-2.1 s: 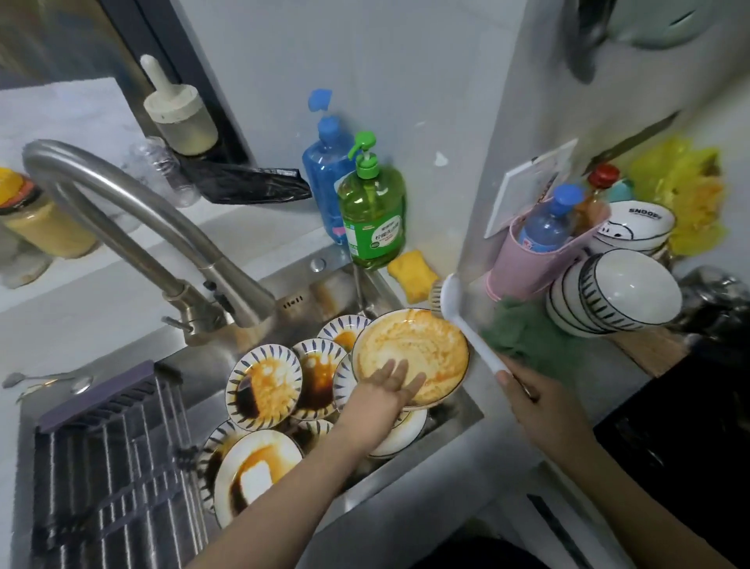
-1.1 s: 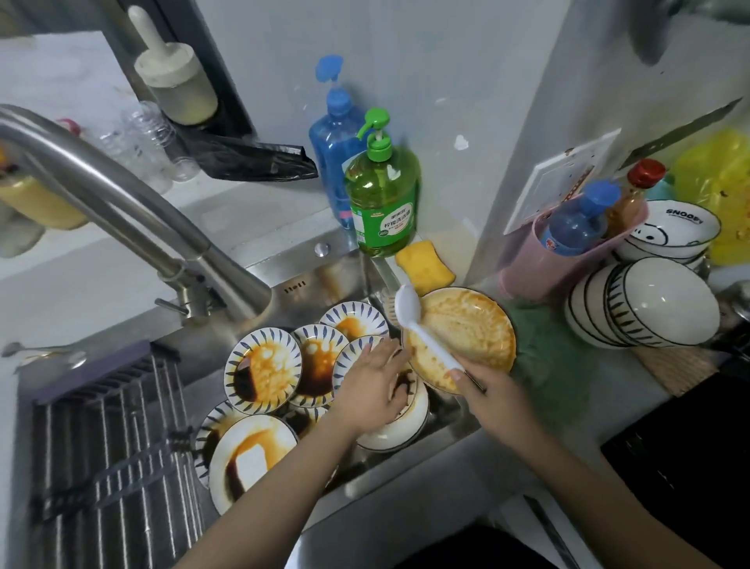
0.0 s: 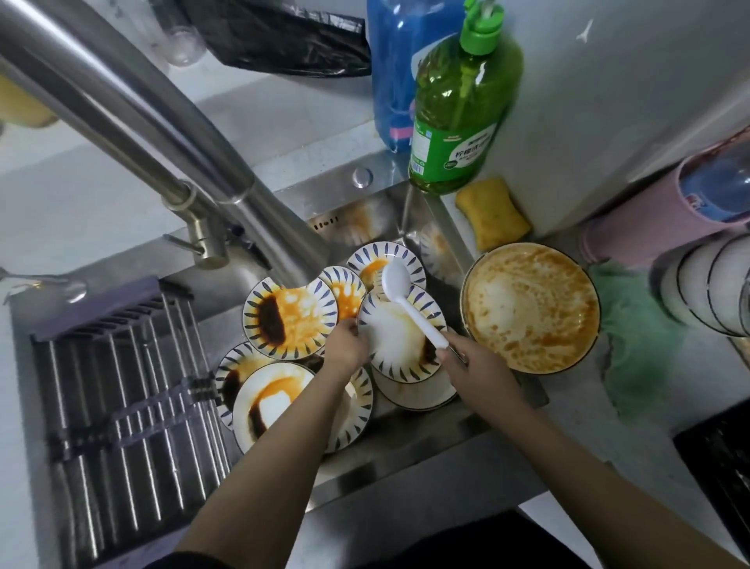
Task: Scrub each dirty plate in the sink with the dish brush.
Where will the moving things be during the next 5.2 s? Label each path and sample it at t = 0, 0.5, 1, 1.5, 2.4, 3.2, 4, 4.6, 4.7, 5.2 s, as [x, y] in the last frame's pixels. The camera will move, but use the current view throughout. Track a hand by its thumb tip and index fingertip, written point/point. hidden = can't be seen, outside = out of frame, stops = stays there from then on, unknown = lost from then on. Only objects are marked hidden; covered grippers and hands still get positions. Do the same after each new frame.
white dish brush: [424, 325] [360, 349] [311, 378] [308, 434] [268, 388] [245, 423] [324, 433] [267, 420] [309, 381] [301, 438]
blue-striped plate: [402, 334] [296, 364] [267, 368] [274, 375] [286, 383] [269, 352] [231, 384] [281, 400] [277, 396] [259, 394]
left hand: [360, 327]/[359, 323] [263, 333]/[257, 327] [190, 356]/[211, 356] [187, 383]/[227, 371] [199, 382]/[237, 373] [154, 388]/[222, 360] [140, 395]/[186, 372] [186, 396]/[228, 384] [181, 399]/[224, 386] [163, 397]/[205, 377]
right hand: [440, 345]/[430, 336] [386, 372]/[378, 360] [334, 397]/[323, 364] [345, 428]/[328, 412] [323, 390]/[285, 356] [280, 432]/[255, 399] [345, 433]/[332, 416] [307, 414]/[278, 384] [351, 381]/[311, 350] [330, 424]/[313, 411]

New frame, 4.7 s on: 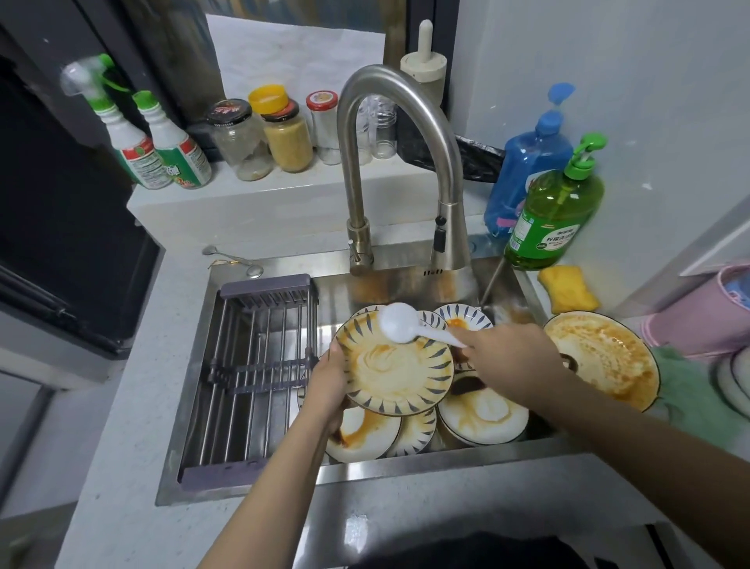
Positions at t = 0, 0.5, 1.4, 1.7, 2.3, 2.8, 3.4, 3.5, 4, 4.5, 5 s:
white dish brush: [438, 336] [428, 367] [431, 381] [445, 367] [445, 345] [427, 363] [447, 349] [448, 343] [464, 344] [469, 334] [438, 342]
blue-striped plate: [394, 361] [380, 358] [380, 351] [382, 352] [391, 354] [380, 348] [385, 370] [385, 372] [403, 357] [411, 351] [384, 365]
left hand: [336, 338]/[357, 346] [325, 333]/[343, 337] [323, 326]/[342, 330] [326, 328]/[346, 329] [336, 329]/[359, 332] [324, 330]/[344, 330] [331, 352]/[363, 361] [332, 353]/[363, 363] [403, 407]/[391, 347] [395, 381]/[404, 366] [391, 374]/[383, 356]
right hand: [470, 338]/[443, 317] [456, 356]/[437, 355] [456, 372]/[438, 368] [468, 361]/[455, 360] [466, 348]/[456, 349] [452, 361]/[435, 358] [442, 357]/[429, 374] [439, 359]/[429, 376] [445, 367]/[448, 370] [452, 337]/[450, 351] [465, 350]/[442, 321]

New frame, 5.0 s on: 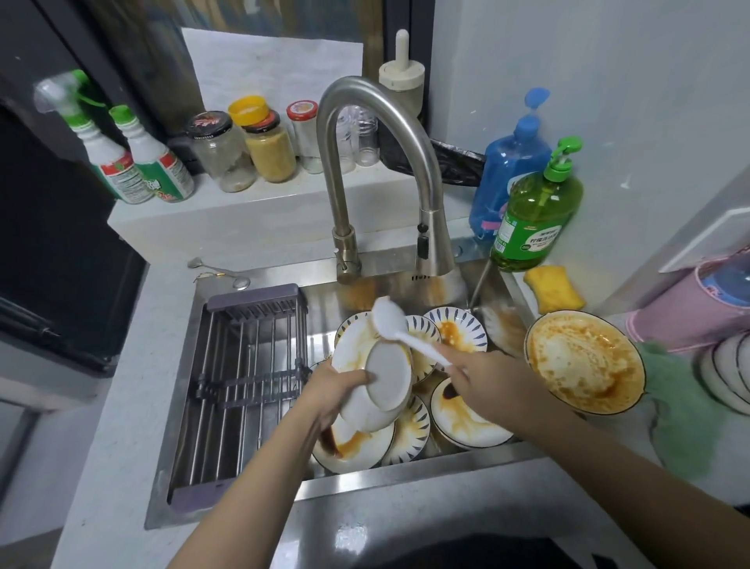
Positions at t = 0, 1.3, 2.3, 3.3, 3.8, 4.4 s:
white dish brush: [424, 347] [421, 339] [426, 329] [404, 347] [433, 338] [403, 376]
blue-striped plate: [373, 372] [359, 361] [362, 366] [361, 367] [359, 364] [367, 361]
left hand: [379, 381]/[372, 362] [360, 374]/[357, 356] [367, 381]/[360, 366] [366, 374]/[361, 361] [359, 374]/[355, 354] [333, 333]/[360, 337]
right hand: [451, 354]/[428, 326] [448, 349]/[422, 325] [450, 335]/[425, 313] [437, 357]/[416, 329] [451, 346]/[432, 319] [433, 381]/[408, 348]

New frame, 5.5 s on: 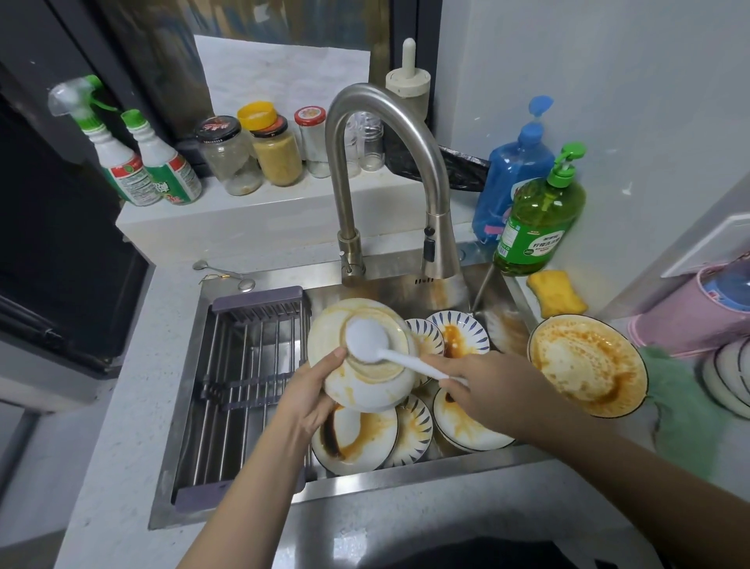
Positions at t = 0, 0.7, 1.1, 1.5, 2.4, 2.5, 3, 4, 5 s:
white dish brush: [414, 364] [443, 332] [425, 327] [423, 322] [447, 354] [445, 342] [455, 341] [439, 358] [410, 378]
blue-striped plate: [363, 355] [356, 368] [357, 379] [358, 382] [346, 366] [349, 368] [348, 364] [337, 338] [339, 330]
left hand: [348, 354]/[356, 349] [341, 370]/[338, 356] [334, 377]/[337, 360] [332, 378]/[335, 359] [317, 357]/[330, 350] [319, 358]/[333, 352] [314, 354]/[330, 346] [330, 342]/[338, 327] [333, 336]/[337, 324]
right hand: [442, 365]/[417, 346] [462, 335]/[436, 326] [450, 333]/[424, 323] [454, 330]/[428, 320] [476, 353]/[449, 336] [471, 343]/[444, 324] [482, 353]/[457, 335] [462, 365]/[439, 332] [445, 387]/[426, 343]

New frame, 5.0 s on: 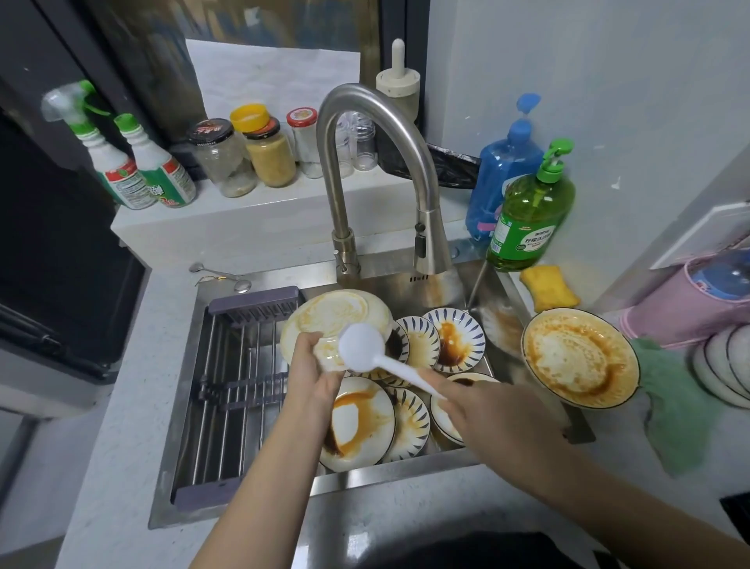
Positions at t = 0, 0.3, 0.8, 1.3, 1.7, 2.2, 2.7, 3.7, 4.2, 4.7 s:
white dish brush: [404, 372] [416, 370] [481, 352] [606, 352] [647, 360] [656, 358] [592, 357] [450, 358] [453, 365] [468, 367]
blue-striped plate: [335, 328] [339, 334] [365, 346] [485, 342] [577, 359] [587, 353] stops
left hand: [330, 334]/[333, 322] [332, 336]/[337, 324] [359, 341]/[364, 337] [474, 377]/[506, 353] [546, 381]/[594, 375] [568, 384]/[602, 368] [553, 382]/[557, 355] [336, 257]/[346, 260] [338, 266]/[347, 269] [336, 252]/[343, 252]
right hand: [439, 381]/[420, 337] [445, 381]/[428, 341] [505, 374]/[488, 351] [615, 372]/[604, 351] [662, 382]/[650, 360] [671, 378]/[657, 356] [605, 367]/[596, 350] [453, 363]/[456, 384] [455, 363]/[448, 374] [470, 367]/[457, 374]

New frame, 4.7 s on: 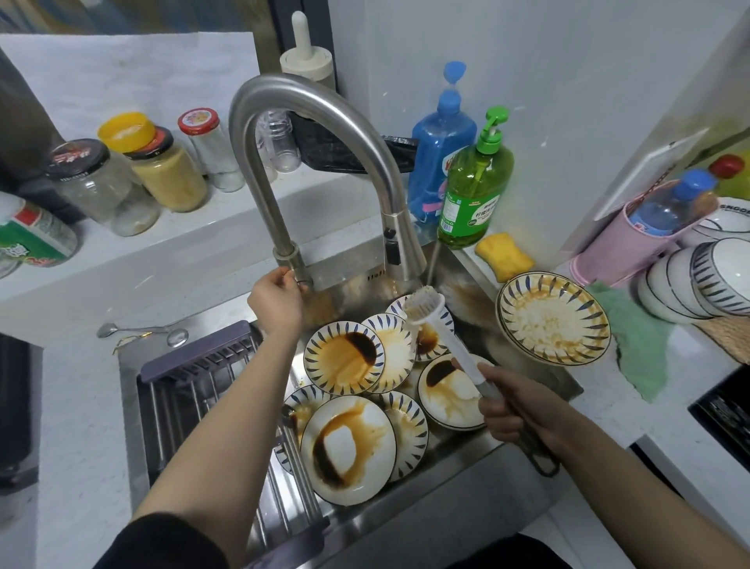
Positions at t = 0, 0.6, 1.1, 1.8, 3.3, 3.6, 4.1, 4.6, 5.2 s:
white dish brush: [469, 366] [531, 285] [550, 223] [530, 210] [498, 346] [460, 376] [426, 390] [422, 388] [432, 367]
white plate with dark sauce ring: [348, 449] [348, 449] [348, 449] [348, 449] [348, 449] [348, 449] [348, 449] [352, 437] [367, 399]
left hand: [286, 274]/[293, 271] [409, 273]/[404, 277] [491, 148]/[495, 114] [497, 121]/[486, 125] [403, 331]/[406, 328] [353, 398]/[347, 395] [327, 409]/[328, 403] [331, 398]/[333, 396] [335, 370]/[332, 377]
right hand: [473, 367]/[457, 375] [539, 289]/[528, 308] [554, 225]/[535, 234] [533, 208]/[514, 221] [499, 339]/[490, 351] [462, 371]/[455, 385] [430, 386]/[424, 402] [427, 383]/[418, 397] [438, 365]/[431, 375]

